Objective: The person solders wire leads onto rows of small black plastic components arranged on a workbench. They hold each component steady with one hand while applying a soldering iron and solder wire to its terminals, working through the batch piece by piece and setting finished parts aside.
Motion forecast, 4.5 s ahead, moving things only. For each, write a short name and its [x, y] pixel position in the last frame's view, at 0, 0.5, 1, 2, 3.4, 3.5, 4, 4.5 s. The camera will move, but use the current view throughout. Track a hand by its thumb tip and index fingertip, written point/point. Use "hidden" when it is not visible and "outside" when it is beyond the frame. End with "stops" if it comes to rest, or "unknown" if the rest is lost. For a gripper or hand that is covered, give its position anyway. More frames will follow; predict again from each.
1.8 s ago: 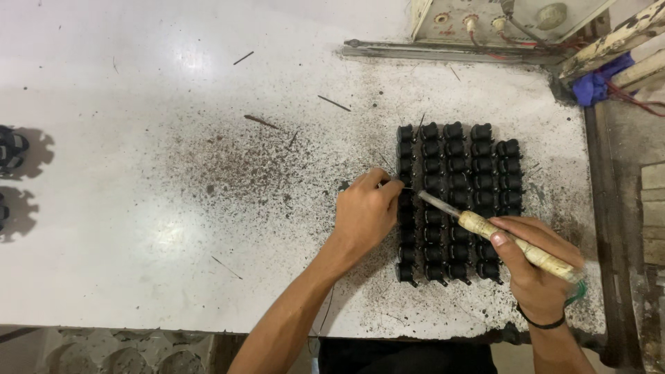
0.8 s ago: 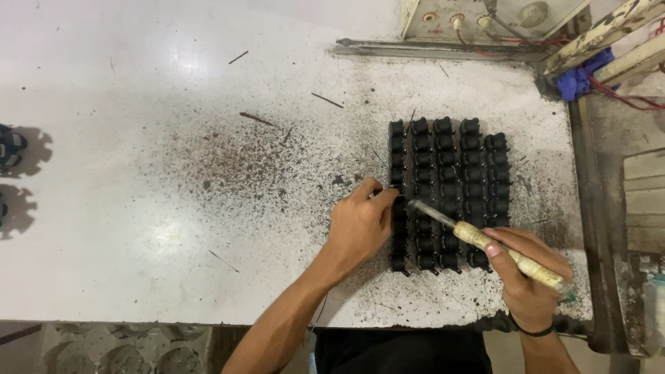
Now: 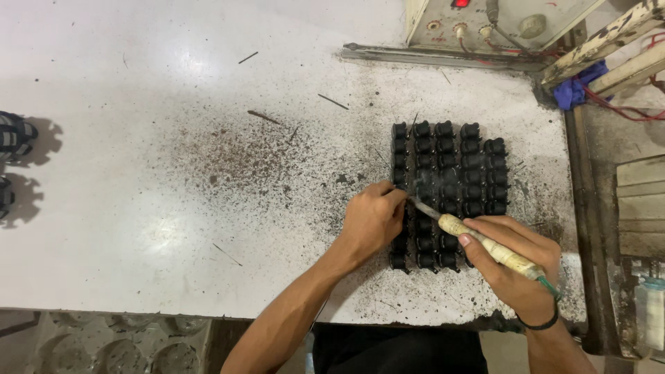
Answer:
soldering iron with cream handle: [468, 234] [483, 260] [477, 255] [490, 256] [487, 290] [482, 301] [480, 302] [477, 300]
thin solder wire: [395, 191] [393, 208] [395, 211] [377, 213] [371, 241] [380, 252] [391, 247] [391, 245]
left hand: [395, 203]/[402, 198] [389, 219]/[397, 210] [392, 218]/[397, 214] [387, 210]/[390, 203] [381, 250]/[387, 238] [385, 261]/[392, 250] [394, 260]/[399, 251] [396, 256]/[401, 251]
right hand: [468, 237]/[473, 222] [489, 262]/[492, 248] [480, 255]/[483, 242] [491, 260]/[495, 244] [494, 291]/[497, 277] [489, 302]/[493, 288] [485, 303]/[489, 289] [477, 298]/[481, 285]

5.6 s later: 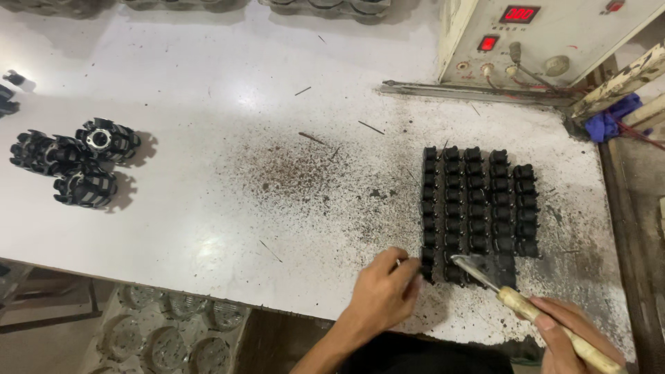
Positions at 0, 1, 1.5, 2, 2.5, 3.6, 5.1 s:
soldering iron with cream handle: [527, 310] [525, 307] [526, 309] [513, 355] [505, 348] [523, 328] [523, 317]
thin solder wire: [402, 263] [406, 266] [408, 268] [411, 273] [419, 280] [422, 264] hidden
left hand: [415, 272]/[416, 261] [419, 285]/[427, 264] [416, 278]/[426, 263] [414, 283]/[422, 273] [422, 292]/[430, 281] [420, 278]/[429, 262] [428, 274]/[433, 262]
right hand: [546, 312]/[542, 304] [538, 318]/[539, 311] [542, 323]/[537, 309] [517, 360]/[525, 342] [503, 351]/[512, 335] [530, 335]/[533, 323] [524, 322]/[533, 310]

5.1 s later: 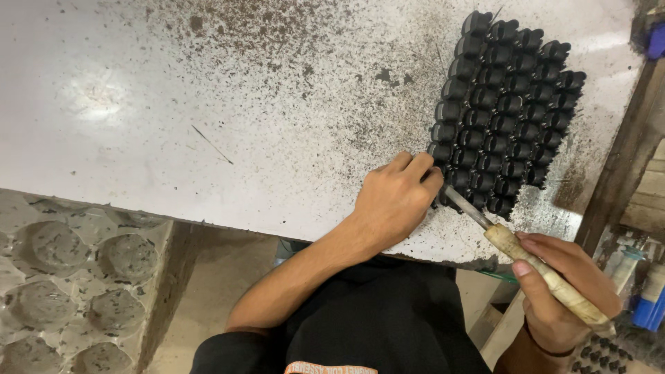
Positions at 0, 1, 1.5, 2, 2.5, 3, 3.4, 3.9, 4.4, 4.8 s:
soldering iron with cream handle: [515, 251] [541, 255] [513, 258] [463, 266] [461, 268] [463, 266] [459, 269] [463, 269] [464, 269] [499, 261]
thin solder wire: hidden hidden [427, 188] [416, 195] [418, 195] [414, 199] [412, 192] [416, 195] [413, 193] [419, 187]
left hand: [422, 191]/[431, 178] [422, 189]/[431, 176] [415, 204]/[436, 184] [407, 205]/[420, 194] [413, 206]/[424, 196] [404, 214]/[418, 196] [408, 206]/[421, 194] [412, 204]/[424, 194] [409, 205]/[419, 196] [411, 211]/[429, 197]
right hand: [518, 257]/[528, 246] [562, 268]/[579, 257] [547, 274]/[518, 249] [468, 274]/[470, 255] [466, 274]/[467, 254] [469, 274]/[470, 255] [467, 277]/[466, 257] [467, 278]/[468, 257] [467, 280]/[470, 257] [501, 277]/[500, 258]

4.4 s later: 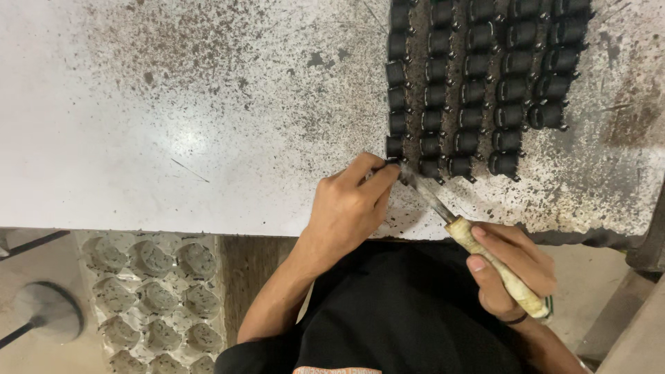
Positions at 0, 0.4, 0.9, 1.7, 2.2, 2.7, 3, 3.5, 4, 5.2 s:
soldering iron with cream handle: [472, 242] [519, 227] [475, 221] [478, 217] [479, 218] [476, 222] [525, 204] [480, 195] [486, 190] [488, 189]
thin solder wire: [387, 167] [390, 159] [394, 149] [393, 146] [389, 143] [390, 141] [394, 135] [399, 123] [397, 119] [391, 115]
left hand: [385, 181]/[393, 170] [373, 190]/[387, 172] [377, 161]/[394, 143] [393, 163]/[398, 148] [390, 158]/[399, 146] [389, 156]/[397, 146] [383, 165]/[391, 152] [386, 137]/[400, 118] [394, 138]/[400, 128] [394, 130]/[403, 119]
right hand: [473, 254]/[481, 227] [522, 246]/[522, 222] [480, 233]/[488, 208] [490, 231]/[490, 207] [493, 234]/[497, 209] [477, 234]/[485, 210] [527, 226]/[531, 203] [482, 209]/[494, 188] [493, 205]/[510, 183] [498, 204]/[510, 185]

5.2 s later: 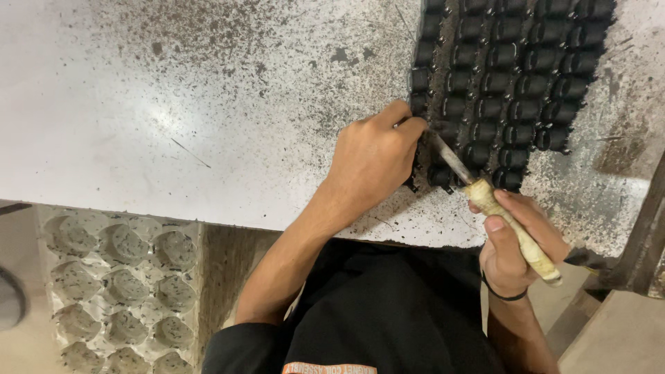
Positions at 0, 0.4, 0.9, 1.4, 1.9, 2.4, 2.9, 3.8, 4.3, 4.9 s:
soldering iron with cream handle: [489, 204] [523, 203] [508, 180] [500, 174] [504, 171] [502, 173] [502, 171] [513, 140] stops
thin solder wire: [407, 123] [406, 112] [404, 94] [412, 95] [417, 95] [418, 94] [417, 87] [415, 75] hidden hidden
left hand: [409, 137]/[419, 128] [411, 134]/[414, 130] [397, 91]/[426, 64] [409, 111]/[416, 107] [412, 117]/[414, 112] [408, 113]/[416, 107] [413, 107]/[415, 105] [399, 90]/[420, 74] [408, 87]/[414, 82] [406, 86]/[413, 84]
right hand: [498, 219]/[510, 202] [535, 215]/[542, 193] [526, 198]/[526, 180] [511, 191]/[515, 176] [524, 185]/[541, 171] [524, 188]/[540, 174] [518, 187]/[532, 174] [531, 151]/[532, 139] [534, 151]/[532, 139] [540, 154]/[553, 137]

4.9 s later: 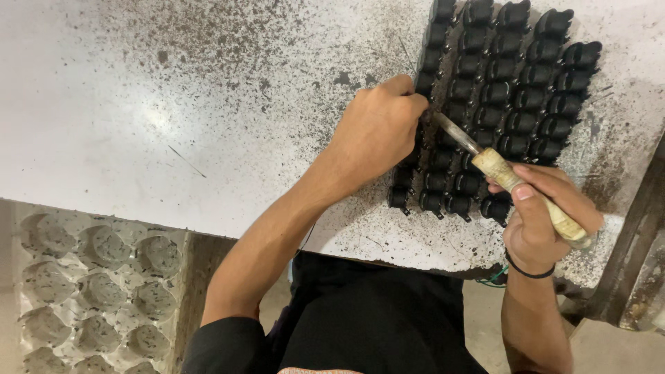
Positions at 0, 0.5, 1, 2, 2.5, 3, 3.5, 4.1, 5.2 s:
soldering iron with cream handle: [503, 175] [505, 173] [554, 167] [501, 155] [508, 152] [508, 152] [507, 153] [505, 153] [555, 132]
left hand: [404, 115]/[410, 113] [404, 115]/[410, 113] [415, 108]/[425, 104] [413, 86]/[414, 86] [414, 96]/[416, 92] [413, 89]/[420, 85] [411, 89]/[419, 84] [413, 85]/[426, 73] unknown
right hand: [525, 189]/[538, 175] [522, 185]/[534, 174] [570, 181]/[585, 170] [514, 165]/[519, 154] [529, 164]/[549, 152] [526, 164]/[544, 151] [529, 162]/[548, 153] [524, 164]/[530, 155] [566, 135]/[574, 119]

